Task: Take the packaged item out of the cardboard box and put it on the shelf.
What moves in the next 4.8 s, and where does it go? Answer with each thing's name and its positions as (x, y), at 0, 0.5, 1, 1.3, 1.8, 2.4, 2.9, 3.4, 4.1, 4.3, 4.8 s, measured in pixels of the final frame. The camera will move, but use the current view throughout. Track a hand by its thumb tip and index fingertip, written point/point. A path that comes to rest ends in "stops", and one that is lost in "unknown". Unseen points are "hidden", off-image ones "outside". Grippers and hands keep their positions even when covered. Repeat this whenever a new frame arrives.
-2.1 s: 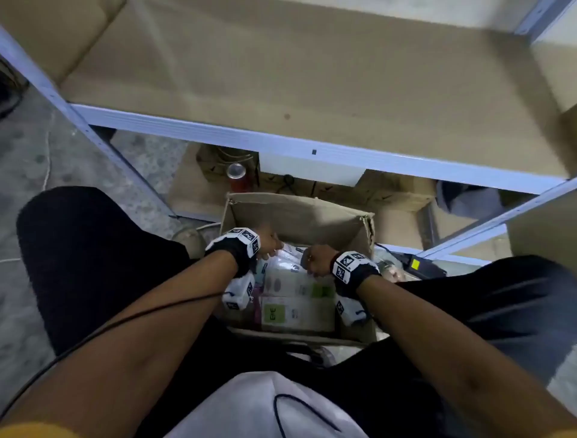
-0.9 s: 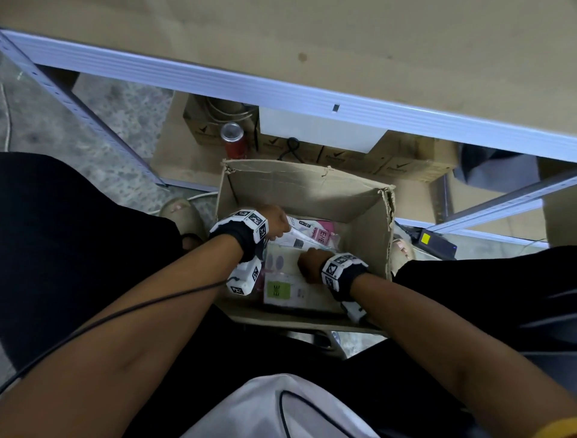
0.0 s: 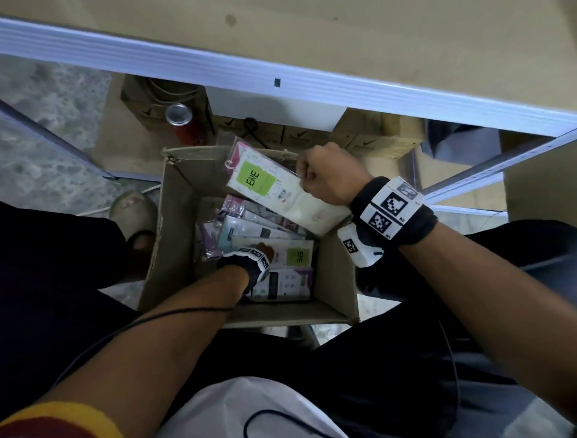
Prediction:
cream packet with green label: (284, 191) (288, 189) (285, 199) (287, 205) (284, 187) (427, 97) outside outside outside stops
purple and white packet: (281, 284) (276, 257) (277, 270) (277, 276) (265, 240) (214, 42) outside outside outside outside outside
left hand: (259, 270)/(265, 247) (255, 241)/(257, 231) (256, 259)/(261, 241) (261, 265)/(263, 253) (242, 211)/(251, 213) outside outside outside outside outside (256, 124)/(242, 143)
right hand: (307, 181)/(303, 180) (308, 179)/(304, 180) (304, 180)/(300, 185) (304, 185)/(301, 188) (306, 162)/(304, 165) outside outside outside outside outside (317, 175)/(313, 177)

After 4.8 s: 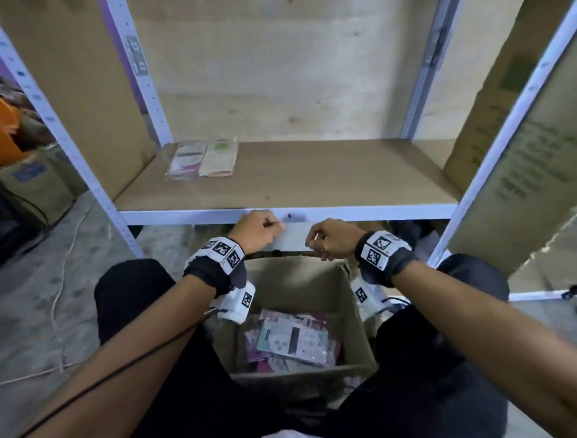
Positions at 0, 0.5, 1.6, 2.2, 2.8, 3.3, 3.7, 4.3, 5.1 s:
teal and white packet bunch: (293, 340) (293, 340) (291, 348) (294, 349) (304, 318) (299, 307) (296, 300) (294, 293) (293, 295)
cream green-label packet bunch: (307, 371) (307, 371) (307, 371) (307, 371) (307, 371) (307, 371) (288, 336) (286, 329) (284, 340)
left hand: (282, 224)/(276, 234) (289, 270)/(287, 277) (268, 296)/(268, 306) (270, 302)/(271, 307) (273, 332)/(268, 335) (292, 349)/(280, 345) (277, 324)/(276, 322) (279, 316)/(279, 318) (273, 328)/(271, 327)
right hand: (313, 244)/(312, 247) (311, 268)/(310, 272) (303, 325)/(303, 324) (305, 326)/(305, 321) (314, 306)/(317, 306) (315, 295)/(311, 290) (315, 294)/(311, 286) (311, 295)/(309, 280) (312, 289)/(310, 277)

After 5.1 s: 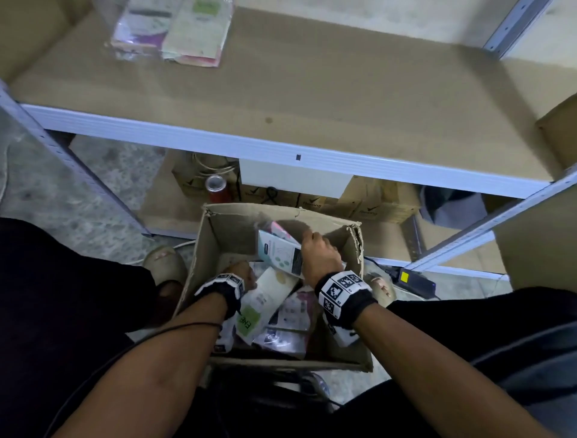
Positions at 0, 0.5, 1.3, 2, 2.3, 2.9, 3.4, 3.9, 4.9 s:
teal and white packet bunch: (284, 255) (293, 239) (408, 41) outside (221, 9) (197, 20) (190, 26) stops
cream green-label packet bunch: (265, 303) (259, 321) (228, 126) outside (138, 2) (148, 14) (147, 2) stops
left hand: (255, 283)/(253, 279) (255, 263)/(258, 264) (218, 61)/(210, 74) outside/(122, 3) (114, 5)/(122, 19) (143, 14)/(125, 12) outside (221, 135)/(226, 160) (250, 272)/(252, 278)
right hand: (309, 253)/(309, 237) (320, 234)/(312, 207) (490, 19)/outside outside (244, 4)/(253, 11) (200, 21)/(223, 18) (234, 23)/(234, 31) (309, 168)/(308, 173) (276, 270)/(279, 268)

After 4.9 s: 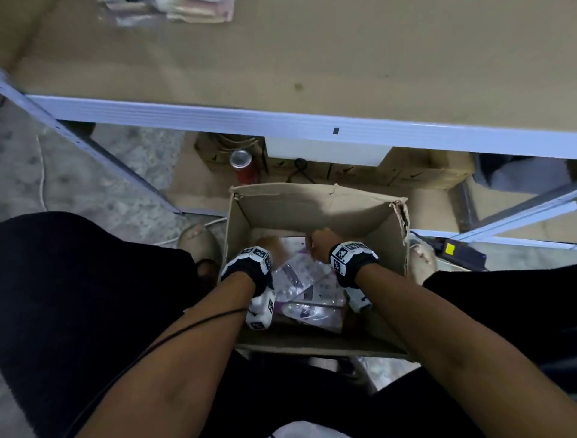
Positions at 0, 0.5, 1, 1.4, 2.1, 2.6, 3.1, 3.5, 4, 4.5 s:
pink and white packet bunch: (296, 246) (296, 246) (296, 246) (296, 246) (322, 250) (324, 265) (317, 265) (311, 257) (307, 243) (322, 191)
purple and white packet: (296, 275) (296, 275) (303, 294) (307, 297) (315, 312) (316, 312) (315, 310) (316, 299) (326, 284) (372, 263)
left hand: (283, 252)/(285, 258) (272, 250)/(270, 259) (268, 259)/(264, 269) (282, 241)/(279, 252) (304, 258)/(301, 231) (300, 248)/(306, 246) (291, 247)/(297, 242) (292, 237)/(291, 238) (298, 204)/(298, 206) (290, 108)/(303, 131)
right hand: (309, 249)/(312, 247) (309, 263)/(303, 259) (328, 273)/(320, 266) (324, 280)/(322, 276) (328, 299)/(323, 289) (329, 298)/(329, 295) (329, 296)/(329, 293) (331, 274)/(323, 268) (342, 248)/(339, 241) (399, 200)/(391, 190)

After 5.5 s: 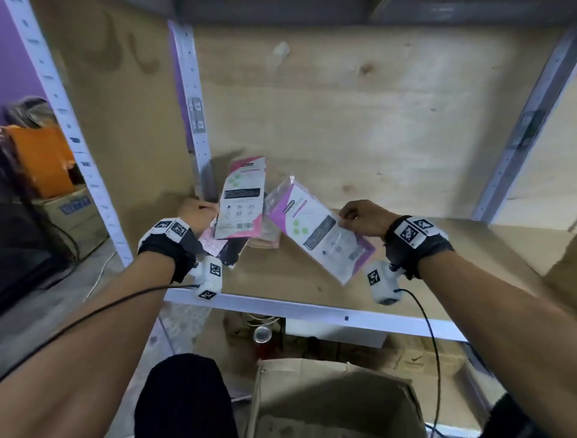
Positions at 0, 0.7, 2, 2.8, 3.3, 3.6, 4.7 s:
pink and white packet bunch: (240, 202) (226, 204) (227, 216) stops
purple and white packet: (319, 231) (261, 211) (269, 244) stops
left hand: (217, 211)/(222, 216) (211, 210)/(207, 210) (334, 335)/(322, 351) (310, 418)/(307, 426) outside (307, 436)/outside outside
right hand: (340, 224)/(341, 223) (275, 217)/(279, 220) (384, 362)/(385, 368) outside outside outside outside

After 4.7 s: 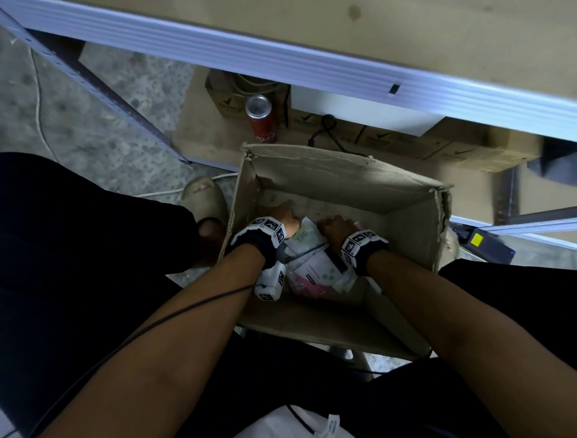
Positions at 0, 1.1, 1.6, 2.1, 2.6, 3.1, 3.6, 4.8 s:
white packet with green label: (303, 238) (312, 257) (311, 260) (305, 239) (301, 210) (307, 161) hidden outside
pink and white packet bunch: (320, 271) (324, 284) (320, 283) (318, 273) (339, 273) (403, 310) outside outside
left hand: (299, 219)/(295, 226) (310, 223)/(315, 220) (300, 233)/(308, 227) (303, 226)/(304, 223) (297, 197)/(298, 199) (308, 109)/(316, 134) unknown
right hand: (332, 245)/(321, 228) (343, 270)/(339, 268) (345, 265)/(341, 265) (349, 253)/(347, 247) (366, 236)/(364, 223) (459, 227)/(450, 210) unknown

